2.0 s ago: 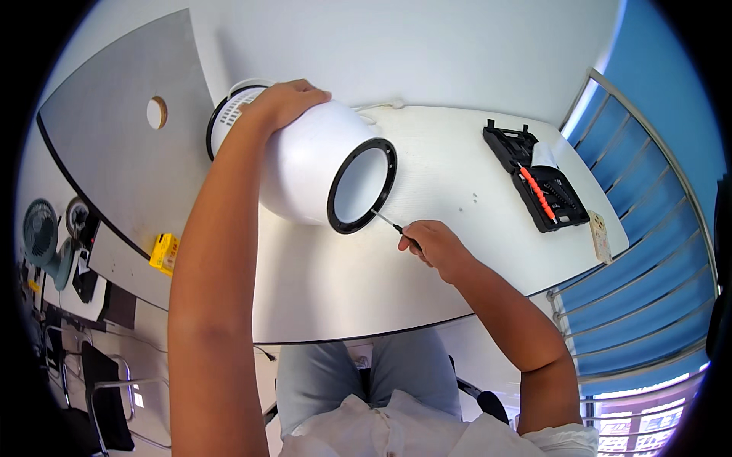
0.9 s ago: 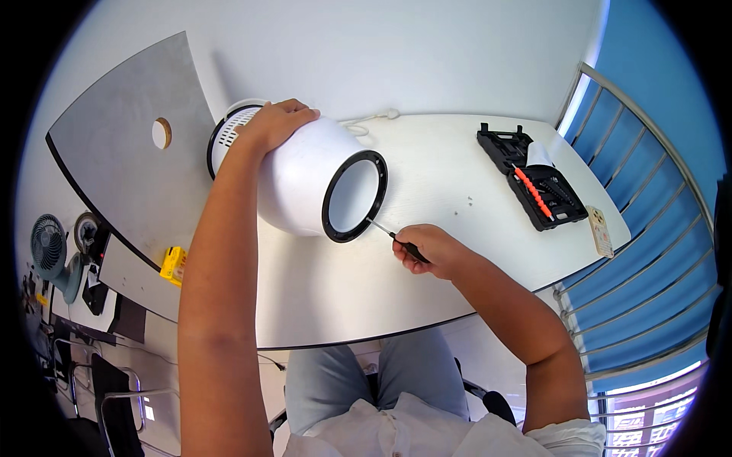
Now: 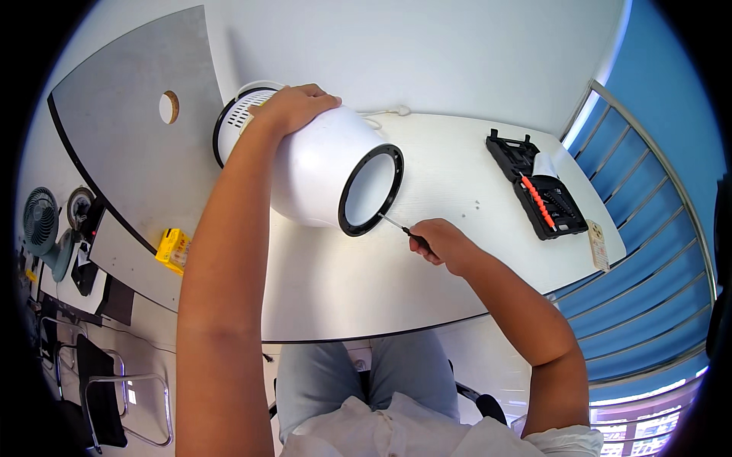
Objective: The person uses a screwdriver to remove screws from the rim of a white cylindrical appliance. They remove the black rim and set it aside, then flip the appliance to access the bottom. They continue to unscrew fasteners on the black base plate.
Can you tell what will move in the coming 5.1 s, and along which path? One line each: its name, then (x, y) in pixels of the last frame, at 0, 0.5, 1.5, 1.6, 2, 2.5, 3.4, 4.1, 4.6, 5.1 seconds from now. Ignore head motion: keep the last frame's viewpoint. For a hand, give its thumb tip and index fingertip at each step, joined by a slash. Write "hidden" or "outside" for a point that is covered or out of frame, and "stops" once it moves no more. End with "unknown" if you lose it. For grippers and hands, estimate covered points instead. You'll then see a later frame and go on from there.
right hand: (411, 227)/(418, 246) (405, 244)/(420, 247) (422, 234)/(415, 247) (421, 234)/(414, 247) (412, 245)/(423, 249) (416, 230)/(421, 248) (411, 230)/(412, 245) (407, 238)/(418, 237) (417, 236)/(415, 251) (414, 238)/(421, 241)

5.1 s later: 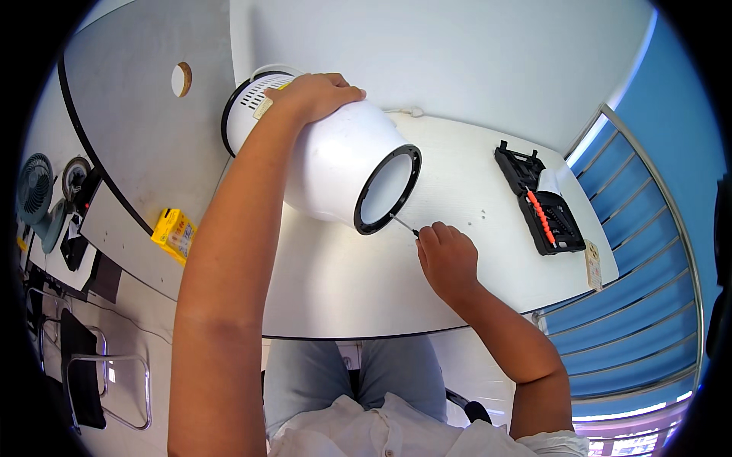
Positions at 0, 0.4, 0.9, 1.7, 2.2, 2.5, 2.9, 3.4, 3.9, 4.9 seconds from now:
black-handled screwdriver: (416, 233) (418, 232) (419, 234) (397, 215) (423, 205) (463, 214) (496, 196) (450, 193) (449, 192) (430, 216)
left hand: (361, 97)/(343, 94) (359, 97)/(341, 93) (362, 97)/(343, 94) (364, 97)/(344, 94) (361, 96)/(345, 93) (360, 96)/(344, 93) (354, 93)/(339, 91) (369, 91)/(353, 94) (375, 99)/(359, 98) (379, 105)/(357, 103)
right hand: (422, 241)/(430, 244) (422, 240)/(431, 241) (424, 245)/(433, 239) (393, 219)/(400, 216) (419, 212)/(425, 208) (463, 222)/(469, 220) (485, 202)/(487, 206) (446, 207)/(446, 201) (446, 206)/(440, 199) (438, 226)/(439, 230)

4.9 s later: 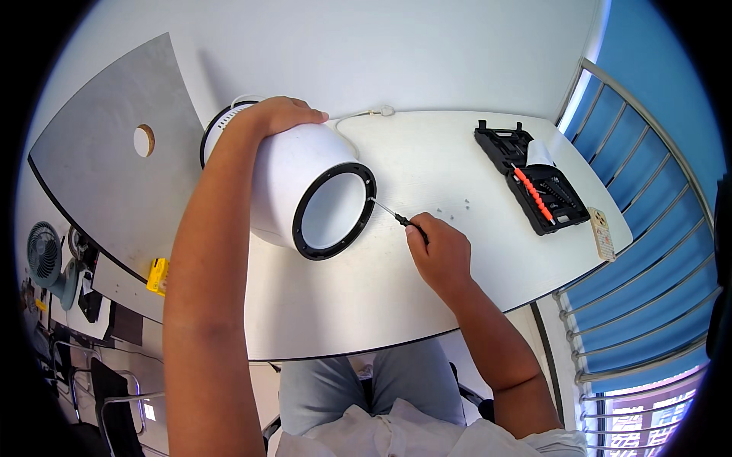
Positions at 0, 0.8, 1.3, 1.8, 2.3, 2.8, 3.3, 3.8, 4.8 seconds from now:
right hand: (412, 229)/(415, 232) (407, 223)/(406, 235) (404, 219)/(415, 230) (407, 210)/(413, 227) (402, 215)/(420, 219) (401, 211)/(410, 231) (397, 214)/(412, 221) (411, 224)/(402, 224) (411, 222)/(422, 229)

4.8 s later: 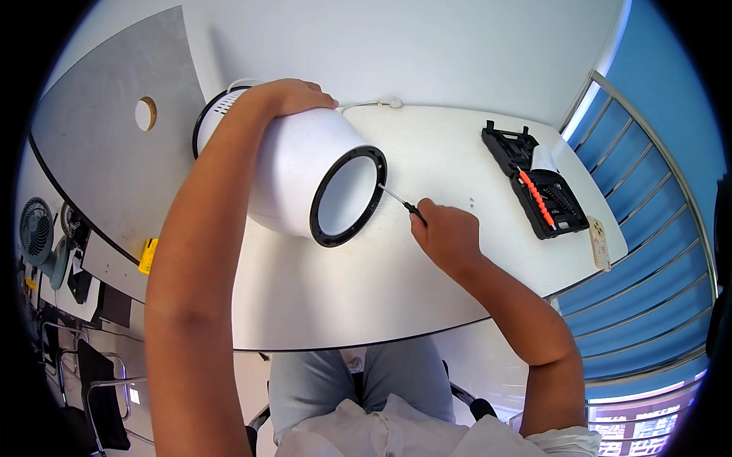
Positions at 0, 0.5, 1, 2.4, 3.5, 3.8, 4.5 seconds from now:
right hand: (416, 216)/(427, 224) (418, 208)/(425, 225) (415, 214)/(428, 220) (422, 200)/(422, 221) (419, 201)/(429, 207) (416, 209)/(429, 208) (416, 209)/(427, 204)

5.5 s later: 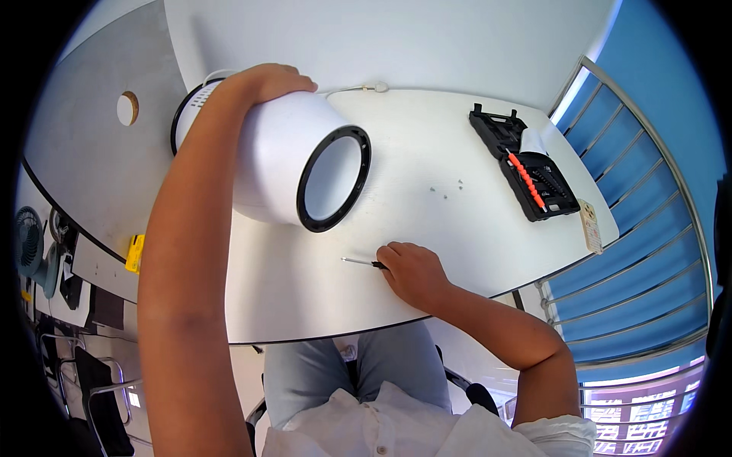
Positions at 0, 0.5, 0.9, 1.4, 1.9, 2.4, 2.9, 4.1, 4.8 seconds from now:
black-handled screwdriver: (376, 264) (440, 194) (399, 167) (396, 172) (396, 173) (394, 168) (396, 170) (400, 168) (401, 167)
right hand: (385, 268)/(388, 262) (438, 201)/(443, 201) (399, 179)/(402, 184) (405, 181)/(402, 182) (403, 181)/(403, 183) (400, 176)/(409, 187) (402, 176)/(410, 191) (402, 175)/(418, 180) (405, 179)/(417, 175)

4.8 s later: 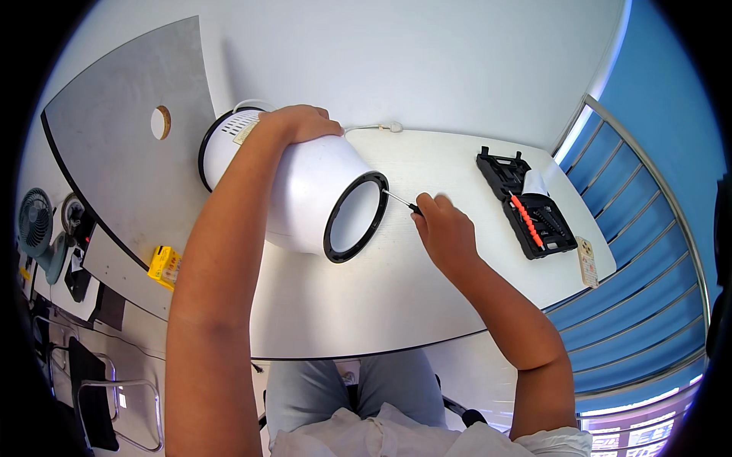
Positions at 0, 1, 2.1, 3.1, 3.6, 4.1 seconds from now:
black-handled screwdriver: (413, 208) (411, 211) (408, 216) (407, 218) (399, 224) (410, 196)
right hand: (416, 219)/(427, 215) (411, 218)/(422, 224) (411, 225)/(420, 225) (406, 225)/(414, 228) (397, 228)/(398, 234) (392, 196)/(391, 208)

